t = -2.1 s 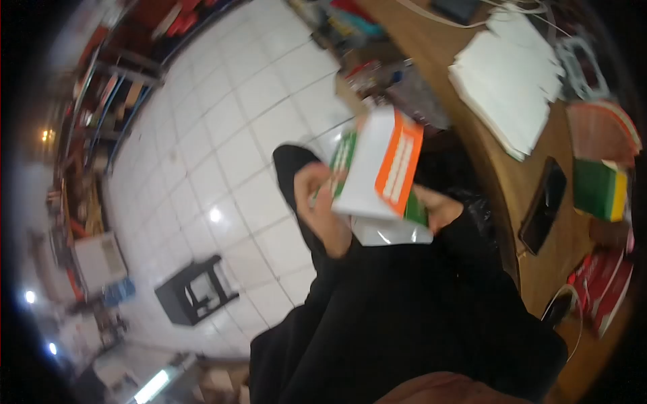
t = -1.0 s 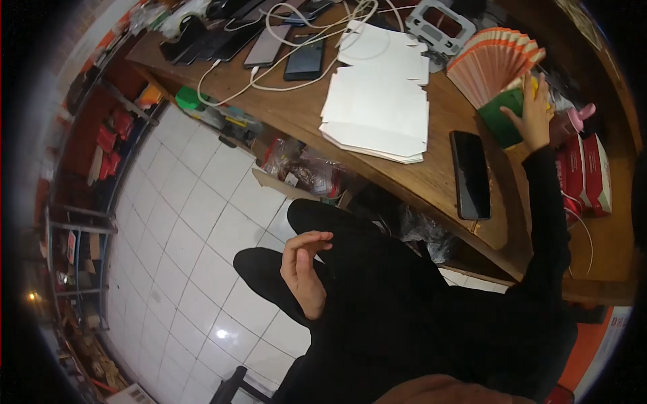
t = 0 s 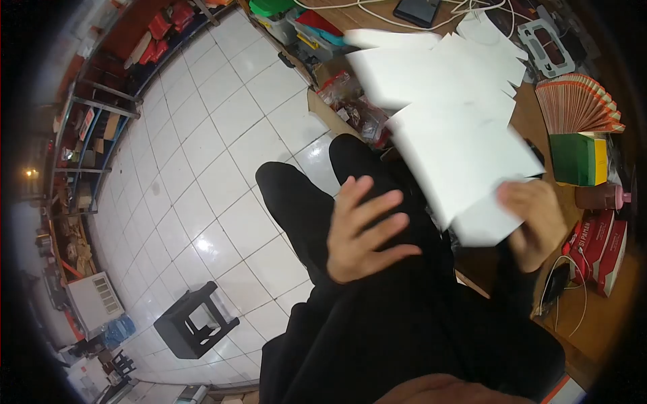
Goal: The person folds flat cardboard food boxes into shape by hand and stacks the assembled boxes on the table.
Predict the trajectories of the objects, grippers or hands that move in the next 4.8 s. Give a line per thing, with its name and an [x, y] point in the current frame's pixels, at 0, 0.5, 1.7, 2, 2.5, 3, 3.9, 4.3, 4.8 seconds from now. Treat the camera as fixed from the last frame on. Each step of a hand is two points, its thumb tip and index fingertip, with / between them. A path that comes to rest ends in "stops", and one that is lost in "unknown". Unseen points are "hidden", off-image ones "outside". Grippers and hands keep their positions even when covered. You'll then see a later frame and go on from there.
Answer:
orange, green and white cardboard food box: [450, 131] [329, 221] [314, 178] [315, 189] [306, 209] [297, 176] [315, 179] [309, 201] [266, 207]
left hand: [400, 225]/[401, 217] [335, 214]/[322, 209] [325, 204]/[317, 201] [343, 207]/[338, 191] [348, 220]/[323, 202] [341, 211]/[311, 181] [336, 198]/[333, 193] [336, 206]/[317, 193] [278, 194]/[267, 190]
right hand: [512, 207]/[505, 197] [332, 205]/[347, 202] [359, 199]/[356, 188] [358, 203]/[355, 194] [354, 213]/[350, 202] [344, 202]/[327, 170] [349, 187]/[348, 181] [343, 202]/[336, 196] [324, 227]/[314, 212]

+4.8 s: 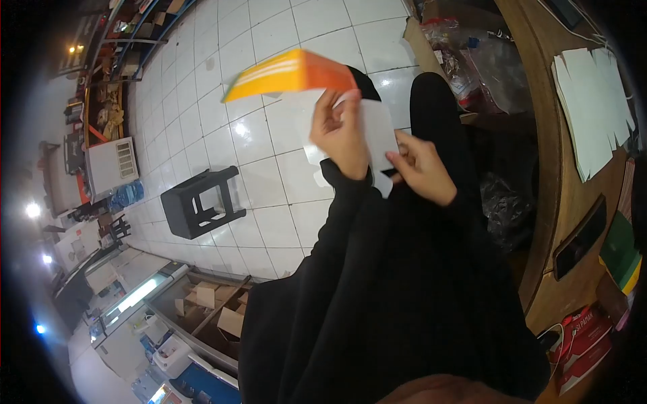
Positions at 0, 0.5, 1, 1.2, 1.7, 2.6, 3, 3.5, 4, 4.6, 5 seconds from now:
orange, green and white cardboard food box: [329, 106] [339, 111] [330, 110] [322, 127] [319, 136] [400, 96] [402, 108] [404, 108] [411, 101] [399, 120] [392, 120]
left hand: [353, 95]/[341, 86] [392, 160]/[384, 150] [375, 139]/[372, 140] [374, 144]/[372, 140] [378, 148]/[370, 138] [378, 114]/[381, 100] [393, 126]/[382, 118] [392, 132]/[384, 124] [401, 133]/[390, 126] [414, 131]/[409, 119] [422, 140]/[404, 134]
right hand: [388, 155]/[382, 134] [394, 125]/[397, 124] [390, 130]/[393, 125] [387, 140]/[389, 136] [381, 143]/[381, 136] [417, 141]/[410, 105] [433, 144]/[440, 134] [434, 151]/[432, 137] [446, 160]/[446, 144] [446, 142]/[451, 129] [440, 140]/[448, 130]

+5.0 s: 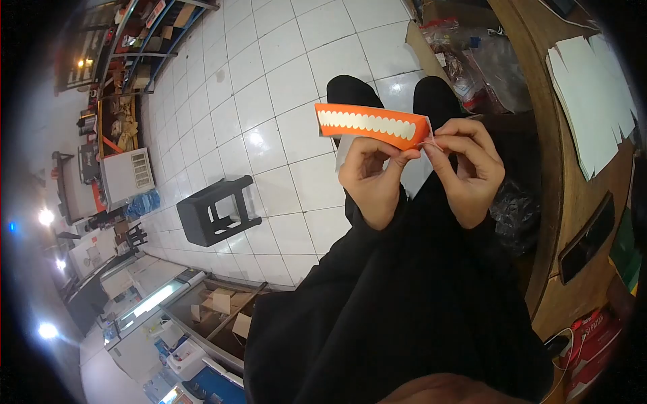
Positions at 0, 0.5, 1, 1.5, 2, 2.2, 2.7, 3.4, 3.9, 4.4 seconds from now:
orange, green and white cardboard food box: [379, 131] [386, 123] [374, 132] [350, 107] [345, 119] [371, 141] [367, 138] [389, 109] [351, 159] [331, 153]
left hand: [410, 150]/[391, 145] [410, 139]/[394, 112] [412, 143]/[402, 142] [342, 130]/[337, 123] [382, 129]/[362, 107] [390, 139]/[363, 119] [392, 134]/[387, 121] [426, 172]/[418, 126] [360, 157]/[353, 149] [360, 154]/[357, 148]
right hand: [429, 148]/[435, 138] [422, 150]/[431, 139] [425, 149]/[426, 138] [390, 152]/[390, 115] [419, 146]/[403, 129] [441, 121]/[435, 109] [423, 134]/[429, 130] [417, 134]/[418, 100] [389, 132]/[388, 129] [376, 149]/[373, 141]

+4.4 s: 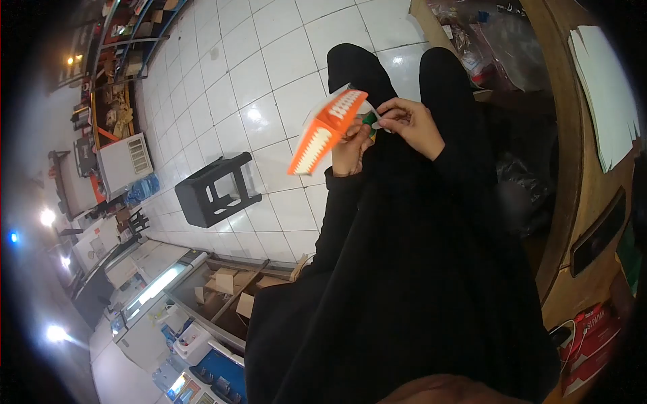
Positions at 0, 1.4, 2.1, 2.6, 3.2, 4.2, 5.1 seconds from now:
orange, green and white cardboard food box: [332, 126] [417, 142] [435, 80] [571, 184] hidden hidden hidden
left hand: [363, 127]/[360, 121] [346, 85]/[365, 64] [393, 95]/[389, 81] [609, 259]/[612, 141] [568, 149]/[567, 129] unknown
right hand: [382, 122]/[378, 113] [441, 66]/[425, 69] [460, 90]/[448, 89] [547, 251]/[561, 203] unknown

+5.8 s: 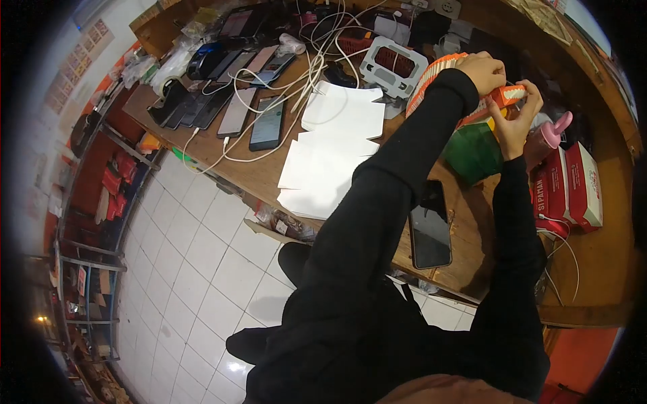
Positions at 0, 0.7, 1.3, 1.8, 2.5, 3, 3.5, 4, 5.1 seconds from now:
orange, green and white cardboard food box: [332, 149] [332, 149] [332, 149] [335, 152] [334, 156] [342, 175] [163, 299] [259, 318] [257, 327]
left hand: [499, 82]/[497, 79] [455, 86]/[458, 75] [402, 113]/[401, 104] [359, 220]/[356, 196] [342, 192]/[343, 190] [312, 228]/[318, 218] [171, 341]/[162, 338] [291, 337]/[288, 331] [293, 330]/[293, 328]
right hand: [489, 97]/[516, 80] [494, 104]/[525, 81] [442, 116]/[470, 76] [460, 92]/[483, 59] [479, 234]/[498, 191] [344, 231]/[344, 205] [347, 219]/[374, 183] [289, 318]/[285, 315] [290, 325]/[287, 324]

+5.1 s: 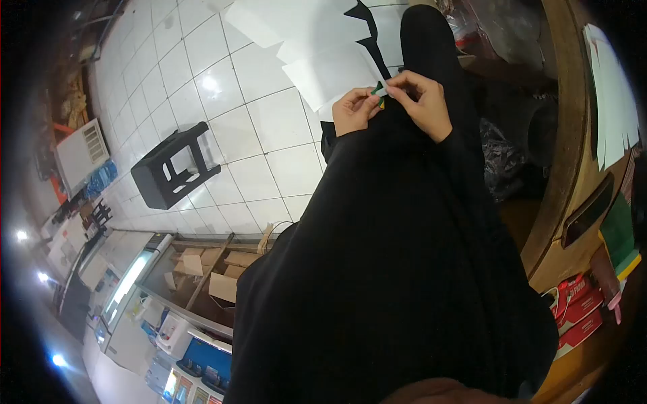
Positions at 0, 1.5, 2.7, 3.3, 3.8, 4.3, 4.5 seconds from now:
orange, green and white cardboard food box: [318, 50] outside [417, 10] outside [473, 24] outside outside
left hand: [375, 96]/[374, 92] [383, 19]/[378, 19] [443, 60]/[425, 21] [451, 71]/[422, 6] [445, 65]/[446, 53] [438, 19]/[455, 19] [438, 31]/[445, 33]
right hand: [390, 89]/[387, 84] [408, 58]/outside [479, 68]/[490, 60] [454, 63]/[462, 14] [518, 41]/[508, 29] [517, 43]/[506, 35] [516, 44]/[508, 36]

